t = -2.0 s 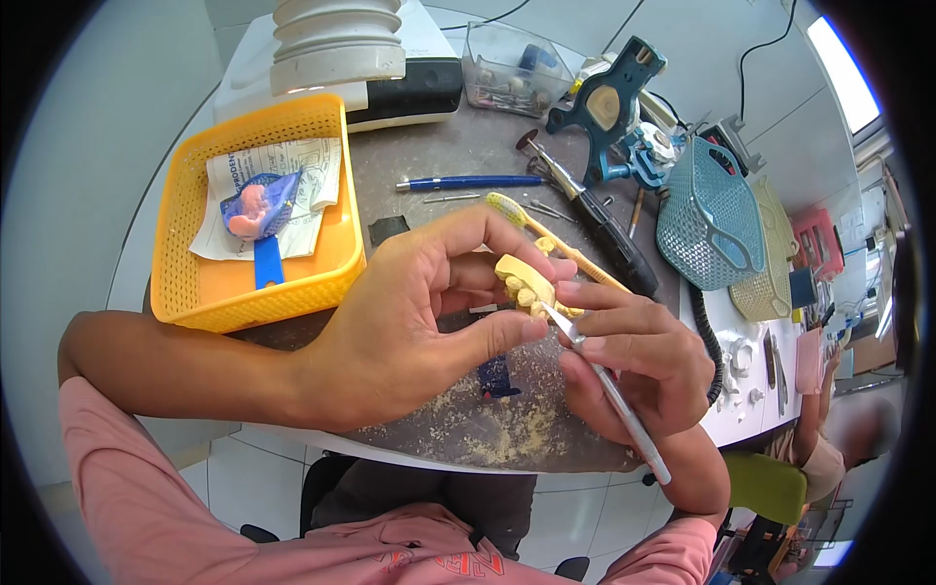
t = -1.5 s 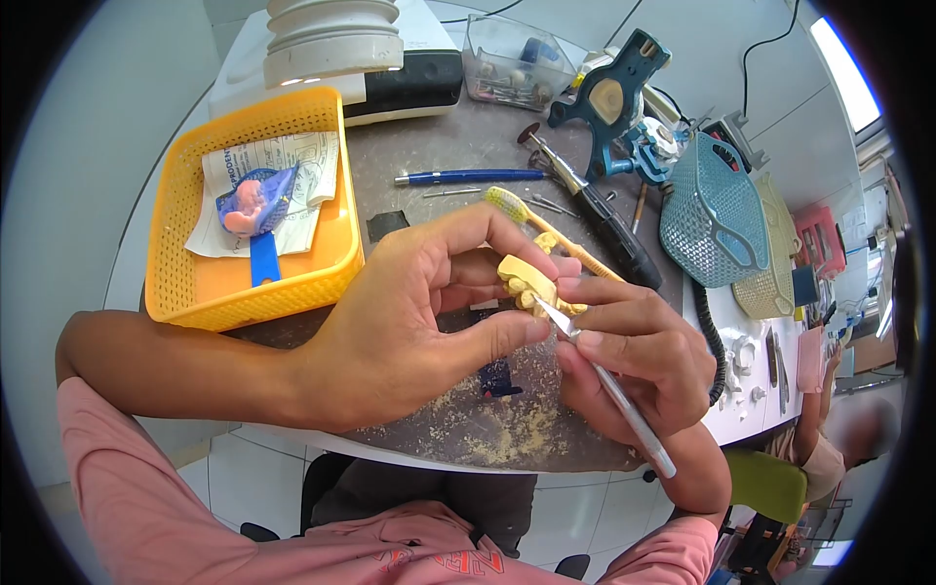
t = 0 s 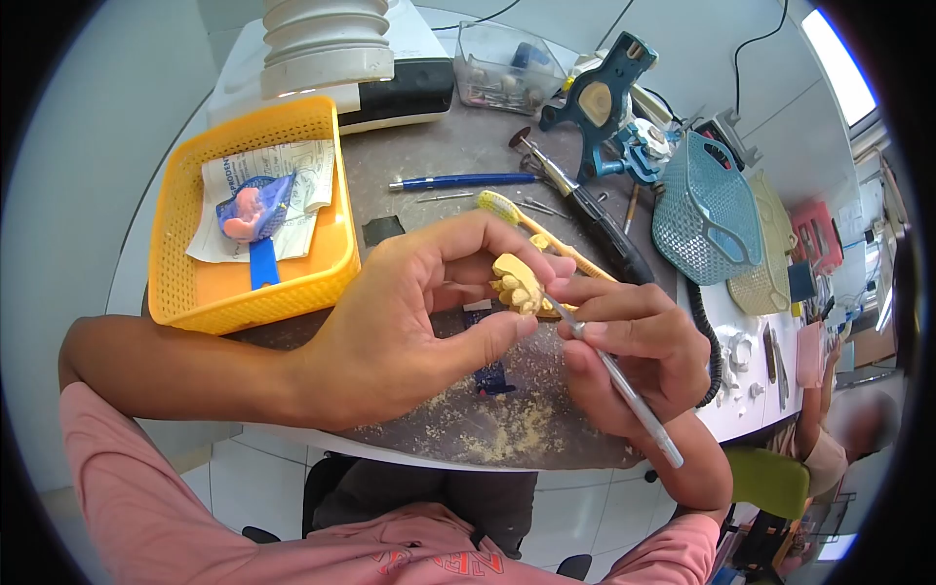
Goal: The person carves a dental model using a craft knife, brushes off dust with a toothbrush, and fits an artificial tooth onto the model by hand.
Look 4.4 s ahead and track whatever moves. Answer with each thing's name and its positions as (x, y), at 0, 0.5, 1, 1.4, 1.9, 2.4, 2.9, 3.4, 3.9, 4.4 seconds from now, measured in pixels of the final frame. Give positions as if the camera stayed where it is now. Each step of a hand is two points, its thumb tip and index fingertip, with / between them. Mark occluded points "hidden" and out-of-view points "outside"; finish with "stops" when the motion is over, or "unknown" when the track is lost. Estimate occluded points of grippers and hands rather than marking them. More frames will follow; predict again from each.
yellow dental model with tooth gap: (516, 284) (506, 264) (512, 259) (513, 251) (515, 254) (519, 258) (524, 263) (531, 285) (535, 288) (529, 296)
silver craft knife: (617, 380) (687, 352) (614, 300) (693, 294) (709, 301) (701, 305) (664, 330) (608, 399) (598, 398) (592, 406)
yellow-orange toothbrush: (548, 238) (548, 238) (549, 232) (595, 211) (614, 222) (606, 239) (583, 261) (525, 235) stops
left hand: (524, 325)/(545, 268) (519, 308)/(536, 245) (513, 303)/(527, 231) (515, 289)/(528, 220) (518, 296)/(526, 233) (519, 298)/(529, 235) (516, 295)/(538, 239) (518, 315)/(548, 251) (519, 325)/(547, 259) (532, 341)/(548, 269)
right hand: (559, 341)/(586, 324) (612, 288)/(629, 261) (587, 272)/(579, 239) (633, 256)/(628, 223) (644, 264)/(630, 226) (649, 262)/(638, 225) (620, 274)/(610, 222) (557, 342)/(591, 333) (540, 349)/(572, 347) (536, 363)/(567, 353)

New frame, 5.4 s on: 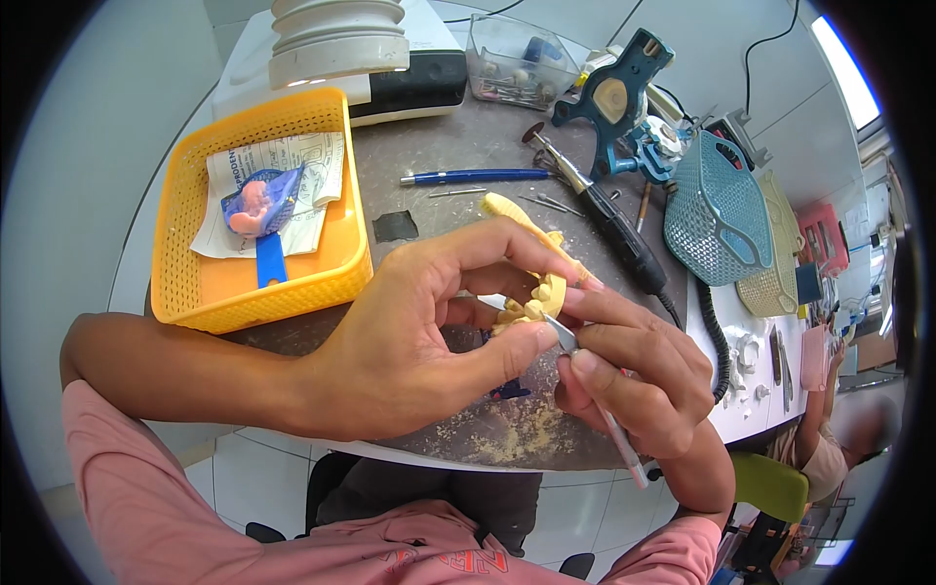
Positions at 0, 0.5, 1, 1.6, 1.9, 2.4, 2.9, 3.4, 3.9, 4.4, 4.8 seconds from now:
left hand: (541, 346)/(568, 275) (543, 346)/(568, 278) (543, 343)/(567, 267) (545, 342)/(563, 268) (544, 340)/(561, 272) (546, 341)/(569, 276) (543, 340)/(568, 277) (536, 340)/(570, 282) (536, 340)/(570, 293) (538, 340)/(569, 288) (530, 333)/(560, 297)
right hand: (551, 363)/(577, 358) (550, 363)/(577, 354) (551, 355)/(590, 344) (552, 354)/(578, 350) (549, 356)/(584, 346) (554, 360)/(593, 344) (556, 358)/(584, 346) (553, 373)/(580, 347) (555, 360)/(586, 343) (557, 354)/(588, 342) (550, 362)/(579, 342)

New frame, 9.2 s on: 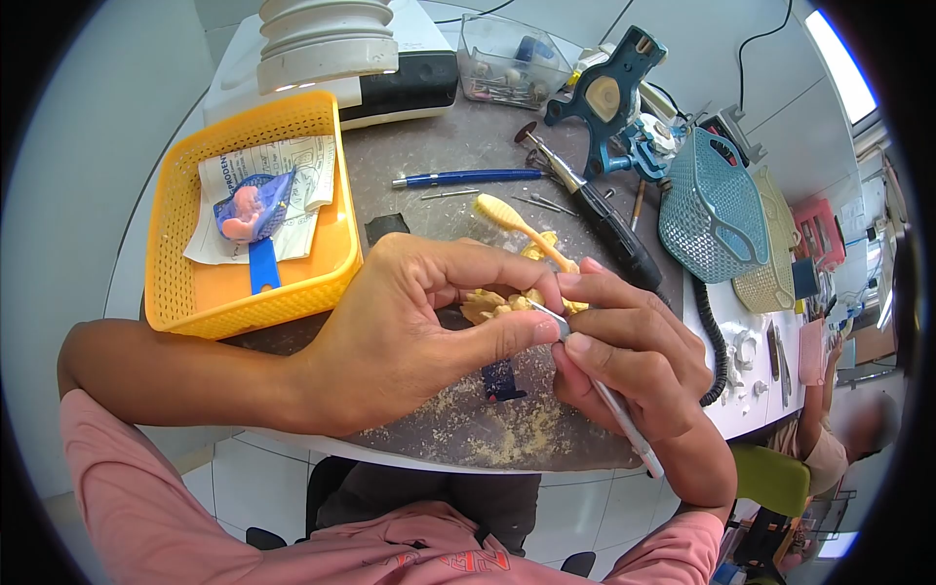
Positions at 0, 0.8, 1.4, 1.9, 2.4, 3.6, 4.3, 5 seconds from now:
yellow dental model with tooth gap: (515, 304) (513, 304) (521, 303) (516, 302) (515, 287) (524, 252) (523, 265) (572, 260)
silver craft knife: (604, 395) (604, 395) (608, 400) (602, 395) (676, 349) (613, 257) stops
yellow-orange toothbrush: (544, 246) (544, 246) (544, 246) (544, 246) (544, 246) (593, 232) (641, 237) (703, 245)
left hand: (531, 335)/(553, 302) (535, 333)/(553, 307) (533, 346)/(547, 299) (530, 335)/(544, 301) (547, 313)/(545, 287) (536, 282)/(545, 213) (528, 306)/(545, 246) (580, 269)/(579, 198)
right hand: (540, 355)/(567, 338) (541, 353)/(567, 337) (548, 346)/(579, 344) (539, 356)/(569, 340) (616, 287)/(654, 260) (621, 255)/(624, 246) (653, 263)/(643, 245) (691, 271)/(686, 218)

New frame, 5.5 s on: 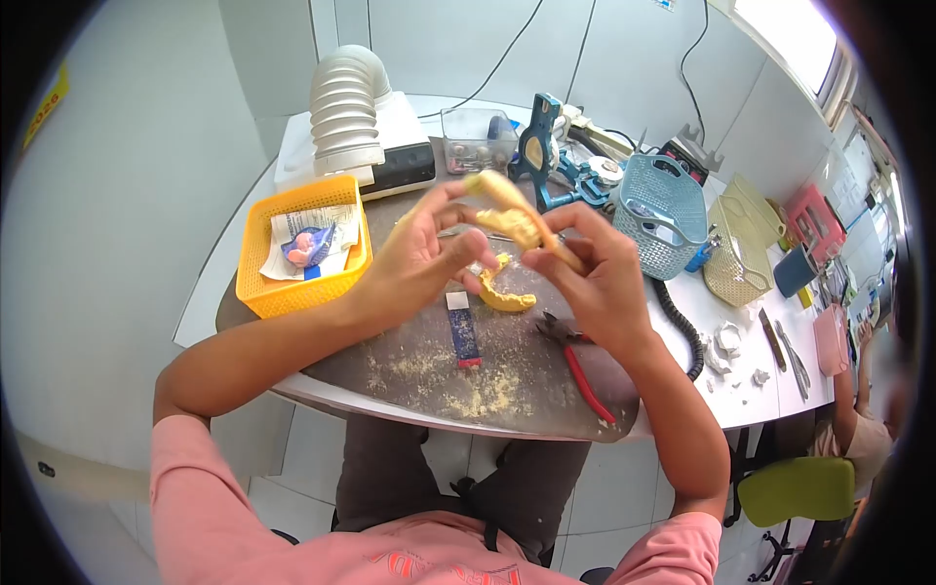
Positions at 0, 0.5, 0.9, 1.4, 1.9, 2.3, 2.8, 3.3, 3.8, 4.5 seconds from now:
yellow dental model with tooth gap: (507, 227) (491, 235) (468, 220) (462, 227) (466, 227) (467, 228) (473, 241) (471, 241) (468, 234) (461, 266)
yellow full-arch dental model: (499, 297) (499, 297) (499, 297) (499, 297) (476, 301) (485, 289) (504, 241) (498, 244) (505, 246) hidden
yellow-orange toothbrush: (529, 216) (493, 263) (525, 233) (545, 280) stops
left hand: (494, 233)/(492, 194) (486, 266)/(487, 208) (469, 235)/(476, 196) (458, 232)/(465, 193) (464, 244)/(465, 198) (464, 242)/(467, 198) (468, 244)/(483, 211) (466, 242)/(484, 211) (462, 252)/(476, 209) (465, 284)/(473, 251)
right hand: (524, 260)/(537, 239) (500, 277)/(518, 256) (554, 240)/(559, 232) (513, 292)/(519, 272) (503, 280)/(495, 276) (485, 321)/(501, 271) (494, 280)/(516, 203) (490, 287)/(507, 207) (502, 276)/(504, 205) (530, 249)/(525, 226)

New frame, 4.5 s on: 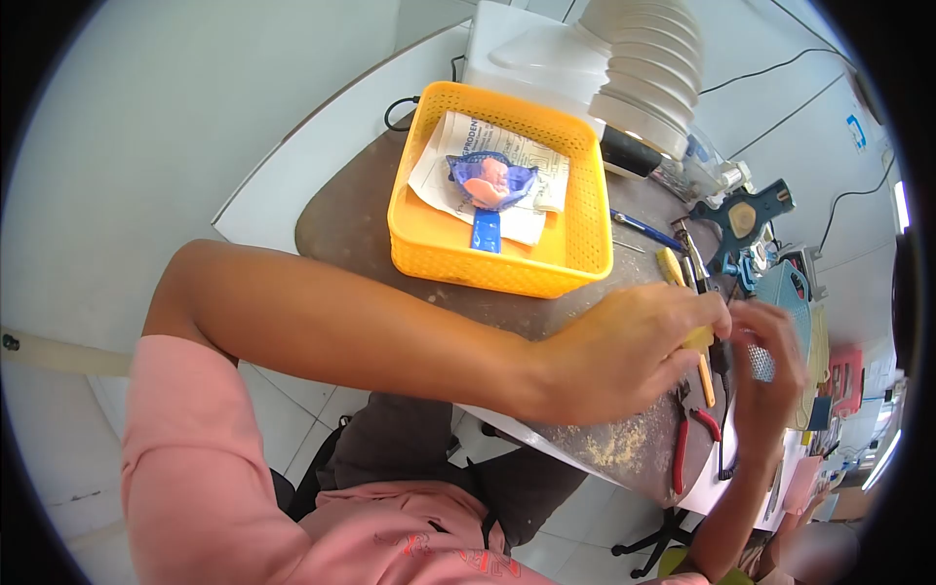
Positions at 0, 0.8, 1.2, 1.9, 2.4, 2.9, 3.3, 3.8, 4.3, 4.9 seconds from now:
yellow dental model with tooth gap: (698, 338) hidden hidden hidden (661, 295) (661, 291) (664, 296) (668, 297) stops
left hand: (695, 360)/(716, 331) (677, 372)/(698, 354) (675, 362)/(694, 350) (660, 359)/(674, 360) (683, 318)/(686, 312) (682, 324)/(680, 313) (682, 324)/(681, 319) (688, 326)/(682, 325) (695, 320)/(688, 326) (697, 322)/(689, 331)
right hand: (732, 339)/(743, 318) (512, 247)/(489, 225) (538, 263)/(532, 241) (539, 231)/(523, 214) (720, 311)/(717, 297) (703, 329)/(699, 319) (703, 331)/(696, 321) (694, 337)/(695, 318) (697, 336)/(693, 312) (695, 335)/(690, 311)

